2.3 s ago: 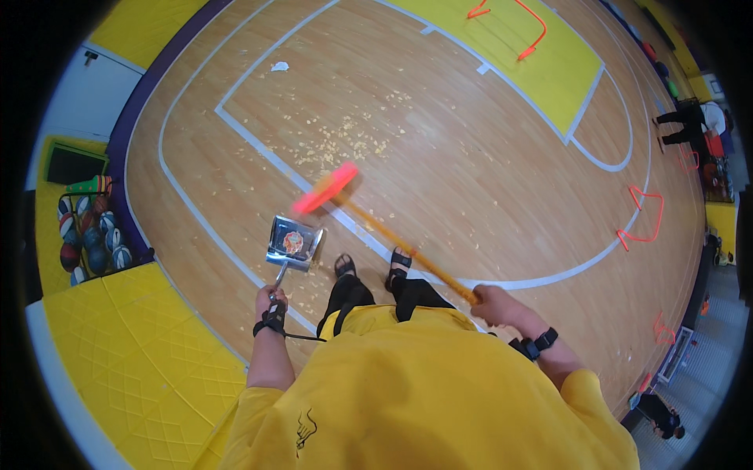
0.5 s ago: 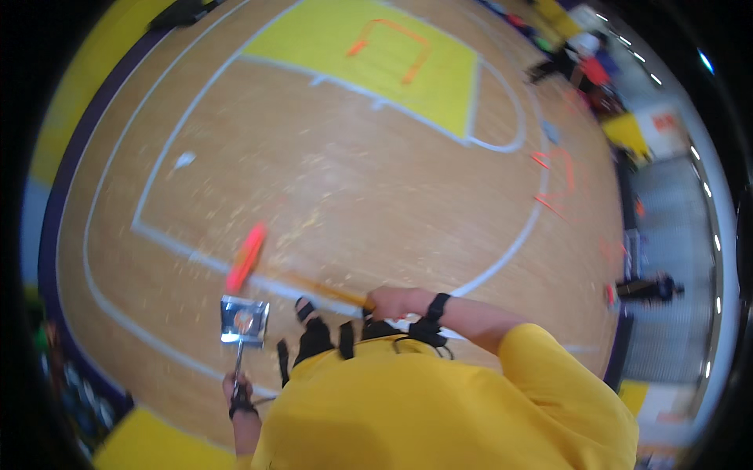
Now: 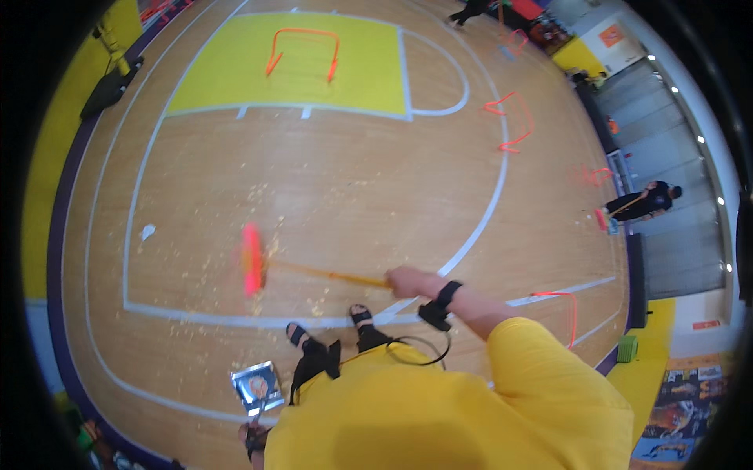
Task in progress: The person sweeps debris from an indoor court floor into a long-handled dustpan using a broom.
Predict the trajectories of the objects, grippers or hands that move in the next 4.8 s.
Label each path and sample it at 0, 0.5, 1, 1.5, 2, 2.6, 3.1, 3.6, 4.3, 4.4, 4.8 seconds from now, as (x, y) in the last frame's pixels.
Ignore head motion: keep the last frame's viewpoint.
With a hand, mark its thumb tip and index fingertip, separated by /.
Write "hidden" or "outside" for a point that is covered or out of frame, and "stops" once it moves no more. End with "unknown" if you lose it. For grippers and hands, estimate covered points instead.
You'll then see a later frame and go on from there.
pink broom with orange handle: (294, 269) (375, 190) (304, 318) (296, 233) (249, 386) (258, 203) (244, 201) (199, 281) (169, 291) (180, 337) (140, 358)
long-handled metal dustpan: (258, 389) (257, 328) (257, 336) (246, 385) (235, 378) (214, 382) (204, 327) (206, 361) (198, 374) (195, 371) (203, 400)
left hand: (245, 414)/(247, 419) (250, 379)/(254, 384) (259, 370)/(263, 373) (256, 414)/(260, 417) (247, 403)/(249, 402) (228, 413)/(231, 414) (215, 366)/(218, 368) (221, 388)/(222, 389) (217, 403)/(218, 404) (212, 399)/(213, 397) (227, 422)/(229, 424)
right hand: (395, 291)/(391, 286) (406, 250)/(409, 253) (442, 322)/(442, 320) (377, 282)/(380, 280) (364, 361)/(366, 359) (329, 226)/(337, 225) (316, 231)/(324, 230) (308, 223)/(313, 221) (235, 266)/(244, 259) (233, 282)/(241, 273) (175, 284)/(181, 276)

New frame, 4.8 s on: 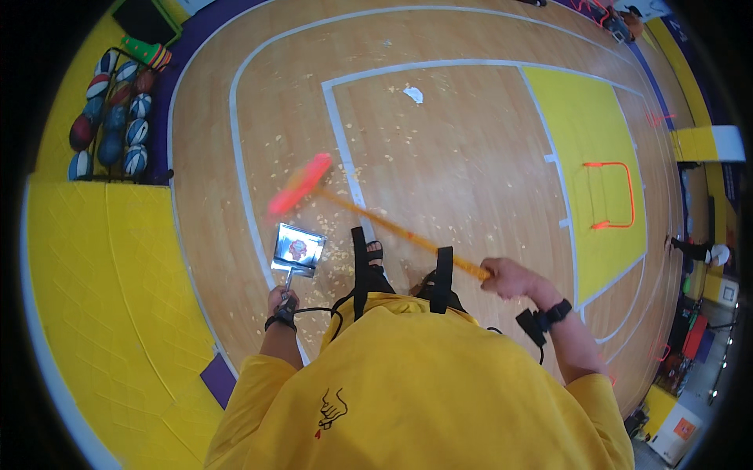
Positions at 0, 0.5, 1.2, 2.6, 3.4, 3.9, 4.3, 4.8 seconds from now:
pink broom with orange handle: (351, 207) (381, 185) (408, 186) (349, 314) (373, 365) (383, 382) (345, 412) (350, 277)
long-handled metal dustpan: (298, 251) (298, 263) (310, 297) (338, 391) (327, 408) (337, 388) (318, 388) (306, 383)
left hand: (286, 285)/(287, 290) (287, 295)/(288, 300) (304, 342)/(307, 346) (346, 418)/(349, 420) (340, 429)/(341, 430) (341, 411)/(344, 412) (330, 415)/(333, 416) (313, 409)/(316, 410)
right hand: (485, 285)/(487, 281) (451, 262)/(460, 263) (496, 251)/(497, 250) (417, 344)/(423, 340) (468, 392)/(474, 388) (466, 407)/(471, 403) (441, 420)/(443, 416) (419, 314)/(423, 313)

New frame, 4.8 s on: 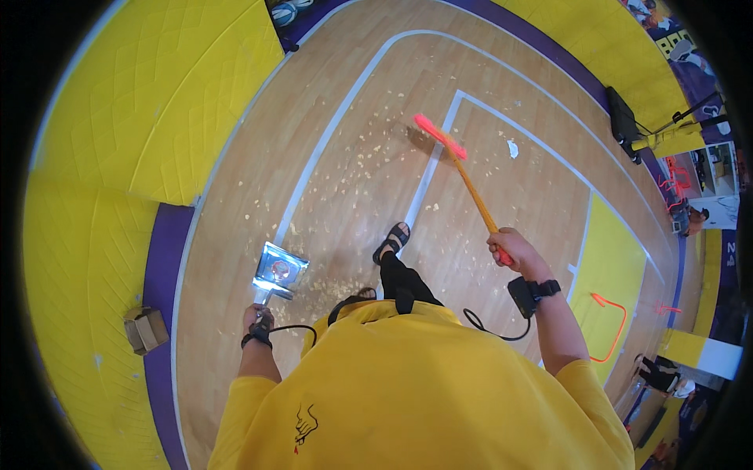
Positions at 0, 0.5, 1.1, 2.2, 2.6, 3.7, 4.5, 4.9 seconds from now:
pink broom with orange handle: (461, 172) (382, 183) (485, 104) (466, 53) (541, 104) (602, 128) (554, 49) (587, 109)
long-handled metal dustpan: (279, 271) (329, 191) (320, 151) (380, 70) (394, 73) (476, 54) (501, 61) (503, 63)
left hand: (261, 304)/(262, 307) (300, 217)/(302, 221) (284, 168)/(284, 171) (341, 72)/(338, 73) (361, 71)/(357, 70) (452, 41)/(451, 41) (484, 37)/(483, 35) (496, 34)/(494, 33)
right hand: (488, 241)/(491, 244) (485, 240)/(485, 246) (513, 177)/(513, 181) (493, 102)/(491, 107) (530, 128)/(530, 132) (599, 145)/(599, 148) (563, 70)/(562, 72) (559, 92)/(556, 93)

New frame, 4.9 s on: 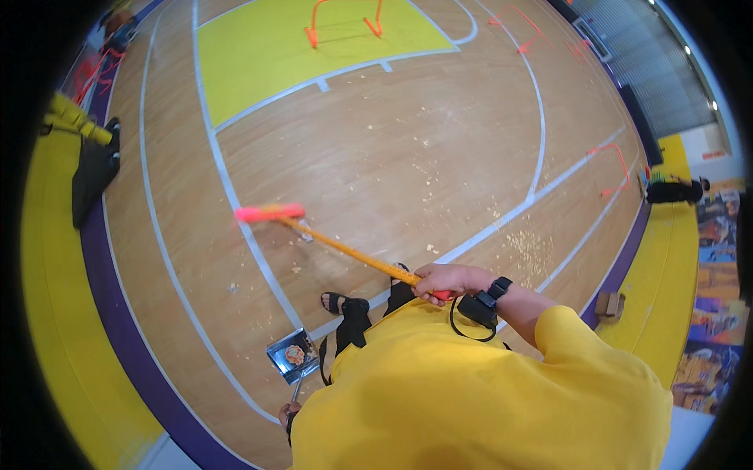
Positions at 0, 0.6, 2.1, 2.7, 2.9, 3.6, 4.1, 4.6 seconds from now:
pink broom with orange handle: (320, 237) (530, 213) (502, 311) (500, 300) (512, 377) (492, 384) (528, 423) (542, 353)
long-handled metal dustpan: (294, 356) (337, 251) (411, 210) (430, 218) (428, 241) (465, 310) (467, 264) (493, 256)
left hand: (284, 400)/(287, 402) (298, 314)/(303, 317) (366, 203)/(363, 206) (380, 207)/(377, 208) (386, 220)/(382, 223) (438, 282)/(435, 284) (425, 238)/(423, 243) (469, 242)/(467, 244)
right hand: (419, 293)/(419, 293) (536, 271)/(538, 273) (465, 354)/(463, 359) (444, 402)/(439, 403) (447, 432)/(443, 434) (433, 467)/outside (479, 458)/(475, 461) (498, 410)/(492, 414)

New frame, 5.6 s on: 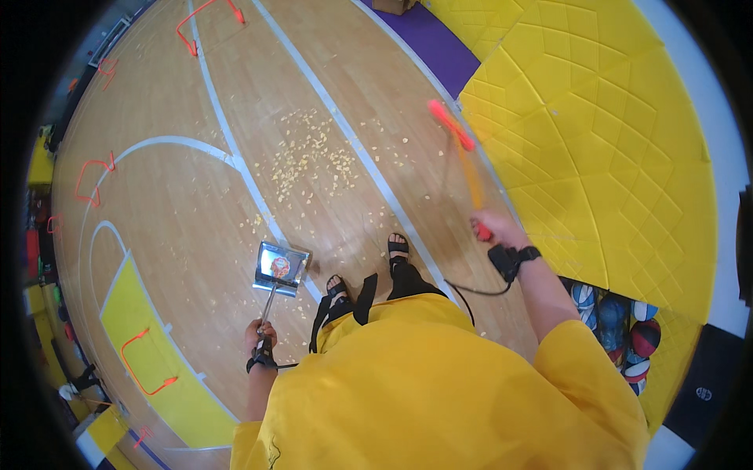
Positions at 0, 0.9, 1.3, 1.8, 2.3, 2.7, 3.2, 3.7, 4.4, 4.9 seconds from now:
pink broom with orange handle: (465, 159) (378, 118) (296, 205) (247, 193) (273, 177) (237, 286) (236, 167) (247, 275) (349, 56) (261, 120)
long-handled metal dustpan: (280, 269) (271, 280) (259, 267) (253, 286) (244, 281) (236, 293) (245, 306) (243, 301) (238, 220) (252, 170)
left hand: (259, 319)/(261, 322) (259, 324)/(262, 326) (253, 306)/(255, 309) (251, 323)/(254, 325) (246, 320)/(249, 322) (242, 324)/(244, 325) (254, 345)/(256, 347) (250, 327)/(252, 326) (232, 265)/(234, 268) (242, 211)/(244, 213)
right hand: (471, 221)/(474, 226) (440, 177)/(445, 181) (399, 263)/(405, 264) (366, 235)/(373, 236) (341, 225)/(348, 226) (342, 282)/(348, 277) (297, 204)/(303, 202) (341, 262)/(348, 253) (377, 98)/(380, 101) (366, 103)/(371, 104)

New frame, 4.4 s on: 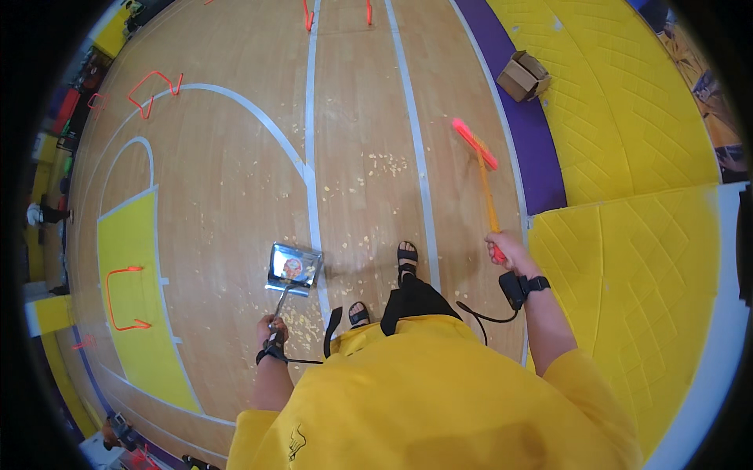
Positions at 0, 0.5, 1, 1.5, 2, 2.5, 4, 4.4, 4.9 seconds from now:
pink broom with orange handle: (482, 174) (369, 210) (406, 186) (347, 340) (268, 313) (298, 332) (276, 378) (225, 306) (286, 374)
long-handled metal dustpan: (293, 270) (326, 226) (285, 310) (307, 357) (293, 356) (306, 376) (317, 418) (323, 420) (311, 393)
left hand: (272, 313)/(273, 317) (302, 268)/(303, 271) (285, 361)/(288, 366) (306, 392)/(308, 396) (312, 403)/(314, 404) (320, 406)/(323, 407) (338, 436)/(340, 436) (345, 440)/(347, 439) (327, 419)/(329, 418)
right hand: (486, 238)/(487, 243) (484, 268)/(487, 270) (485, 250)/(486, 251) (456, 378)/(461, 379) (362, 307)/(367, 306) (384, 325)/(392, 316) (330, 316)/(334, 310) (276, 297)/(280, 293) (338, 317)/(336, 310)

